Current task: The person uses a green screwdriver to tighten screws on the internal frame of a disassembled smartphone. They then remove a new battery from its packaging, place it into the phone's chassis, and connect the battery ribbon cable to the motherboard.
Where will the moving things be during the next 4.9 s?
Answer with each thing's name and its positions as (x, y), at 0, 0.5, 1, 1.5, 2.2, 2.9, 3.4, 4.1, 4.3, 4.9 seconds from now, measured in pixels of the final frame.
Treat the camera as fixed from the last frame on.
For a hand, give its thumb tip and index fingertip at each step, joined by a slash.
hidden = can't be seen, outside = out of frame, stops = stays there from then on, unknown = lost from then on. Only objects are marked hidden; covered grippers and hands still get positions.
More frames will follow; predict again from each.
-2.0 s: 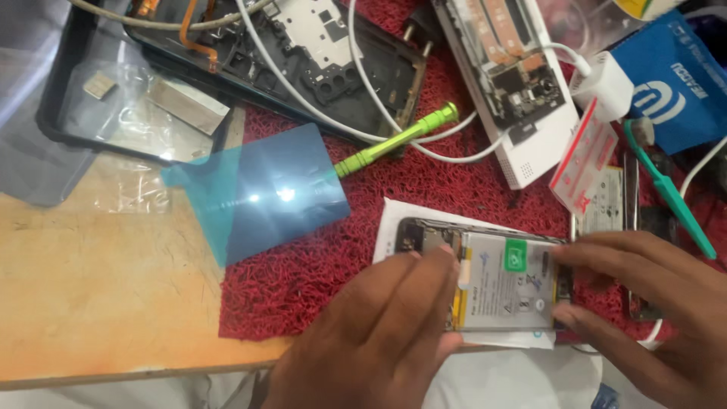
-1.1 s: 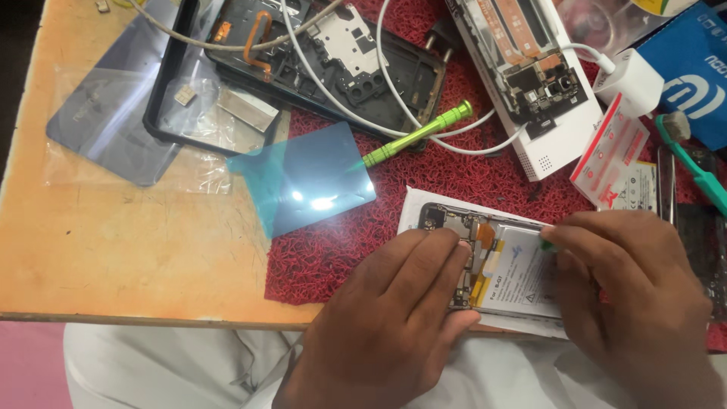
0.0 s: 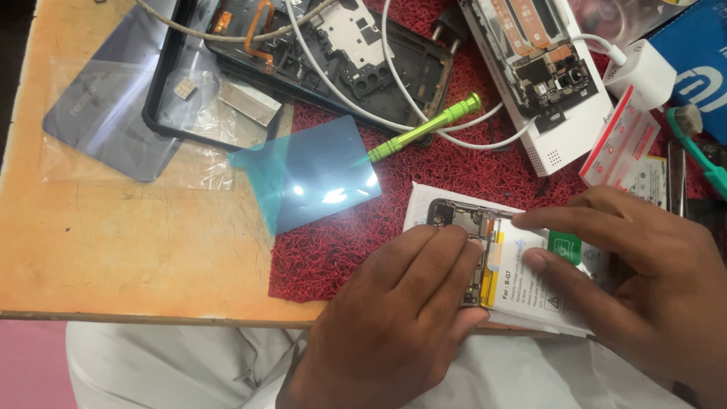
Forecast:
white phone battery with green tab: (536, 273) (598, 280) (585, 281) (551, 266) (542, 263) (549, 255) (554, 258) (555, 259) (554, 257) (550, 255)
black smartphone with open back: (517, 261) (530, 260) (558, 259) (559, 256) (540, 256) (544, 253) (550, 255) (543, 254) (541, 253) (534, 252)
left hand: (480, 324)/(471, 248) (493, 316)/(482, 240) (506, 207)/(502, 213) (480, 249)/(494, 209) (470, 272)/(500, 231) (465, 266)/(504, 221) (486, 276)/(505, 219) (477, 312)/(495, 219) (475, 309)/(496, 230) (477, 290)/(481, 237)
right hand: (535, 260)/(526, 215) (595, 262)/(572, 228) (584, 267)/(562, 236) (542, 254)/(538, 212) (531, 253)/(530, 209) (528, 313)/(528, 240) (539, 314)/(530, 247) (536, 310)/(537, 240) (537, 311)/(535, 240) (534, 305)/(541, 242)

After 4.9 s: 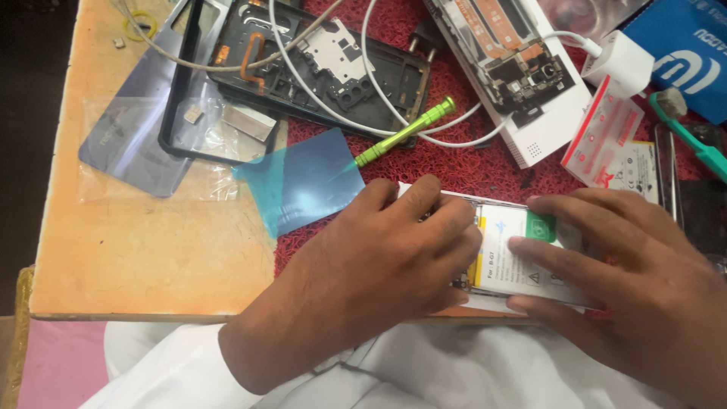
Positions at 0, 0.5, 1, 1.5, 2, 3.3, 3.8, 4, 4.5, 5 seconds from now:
white phone battery with green tab: (529, 252) (526, 249) (523, 251) (514, 251) (516, 253) (512, 263) (489, 243) (488, 244) (489, 234) (495, 229)
black smartphone with open back: (505, 249) (508, 247) (505, 248) (492, 248) (501, 253) (492, 259) (469, 239) (466, 236) (467, 226) (479, 228)
left hand: (456, 289)/(453, 238) (456, 301)/(468, 230) (462, 307)/(465, 228) (461, 303)/(455, 215) (464, 309)/(467, 235) (459, 306)/(457, 207) (436, 297)/(441, 193) (439, 287)/(436, 194) (447, 267)/(432, 184) (444, 288)/(444, 205)
right hand: (520, 303)/(518, 241) (518, 305)/(513, 243) (513, 305)/(509, 243) (471, 310)/(471, 218) (537, 292)/(562, 262) (473, 268)/(469, 232) (470, 243)/(459, 212) (475, 237)/(463, 211) (457, 259)/(463, 213) (500, 249)/(502, 203)

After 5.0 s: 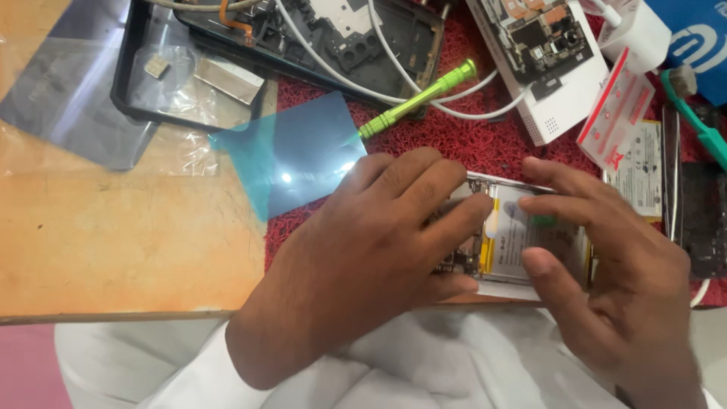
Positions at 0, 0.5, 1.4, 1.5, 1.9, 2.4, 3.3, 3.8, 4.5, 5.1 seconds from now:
white phone battery with green tab: (529, 234) (532, 247) (551, 251) (550, 251) (553, 256) (628, 330) outside outside outside outside
black smartphone with open back: (511, 232) (516, 243) (534, 249) (535, 249) (533, 251) (606, 307) outside outside outside outside
left hand: (466, 296)/(473, 205) (479, 301)/(485, 196) (491, 303)/(506, 224) (490, 301)/(505, 227) (492, 305)/(500, 224) (601, 379)/(551, 280) outside outside outside outside
right hand: (528, 254)/(530, 203) (484, 271)/(497, 216) (516, 288)/(531, 226) (508, 299)/(533, 219) (509, 305)/(546, 200) (559, 350)/(715, 258) outside outside outside outside/(498, 403)

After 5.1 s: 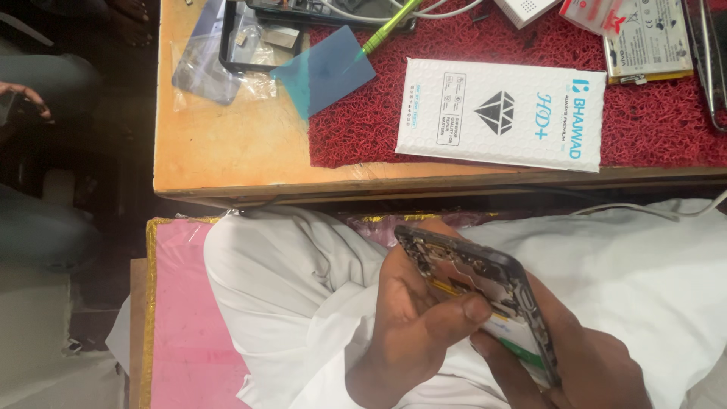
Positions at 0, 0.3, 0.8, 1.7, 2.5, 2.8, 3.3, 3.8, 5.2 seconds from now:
white phone battery with green tab: (502, 332) (493, 316) (483, 318) (470, 314) (468, 325) (471, 323) (482, 338) (460, 316) (494, 337)
black smartphone with open back: (483, 304) (480, 290) (476, 292) (463, 290) (459, 297) (463, 295) (471, 306) (452, 290) (476, 307)
left hand: (468, 308)/(462, 261) (478, 288)/(477, 237) (479, 263)/(461, 217) (467, 257)/(459, 214) (466, 273)/(451, 205) (471, 268)/(459, 219) (461, 279)/(438, 198) (465, 261)/(449, 225) (426, 262)/(495, 201)
right hand: (487, 347)/(521, 268) (487, 330)/(507, 256) (512, 334)/(500, 254) (487, 335)/(492, 248) (486, 348)/(494, 269) (487, 345)/(491, 259) (512, 343)/(486, 270) (482, 329)/(478, 258) (537, 311)/(499, 294)

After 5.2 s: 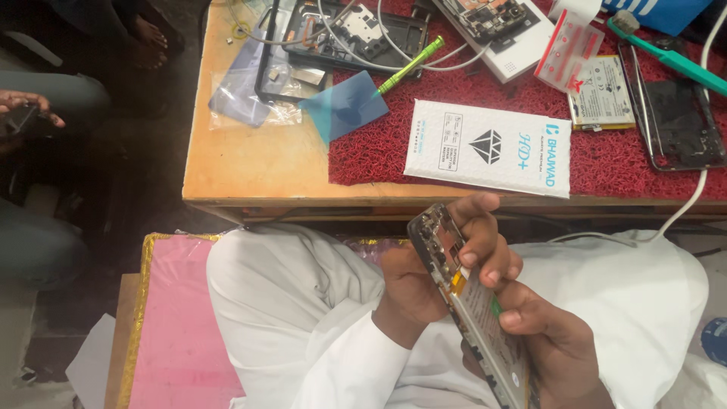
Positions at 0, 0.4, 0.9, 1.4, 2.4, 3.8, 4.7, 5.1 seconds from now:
black smartphone with open back: (471, 304) (468, 308) (472, 306) (467, 285) (487, 282) (482, 275) stops
left hand: (435, 257)/(491, 211) (405, 264)/(485, 209) (440, 276)/(474, 218) (446, 281)/(452, 220) (490, 287)/(487, 226) (487, 280)/(478, 219) (488, 280)/(475, 225) (486, 287)/(473, 236)
right hand: (520, 315)/(488, 302) (514, 319)/(473, 289) (515, 309)/(499, 304) (518, 339)/(510, 315) (543, 340)/(531, 320) (542, 336)/(526, 315) (538, 336)/(529, 316) (544, 339)/(535, 315)

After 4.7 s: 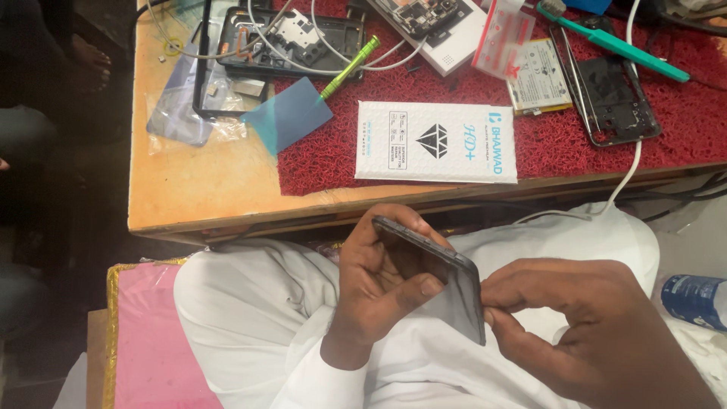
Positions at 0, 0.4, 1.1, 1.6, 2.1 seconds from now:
right hand: (495, 330)/(485, 311) (500, 332)/(490, 310) (493, 323)/(486, 304) (490, 318)/(484, 300) (494, 316)/(486, 300)

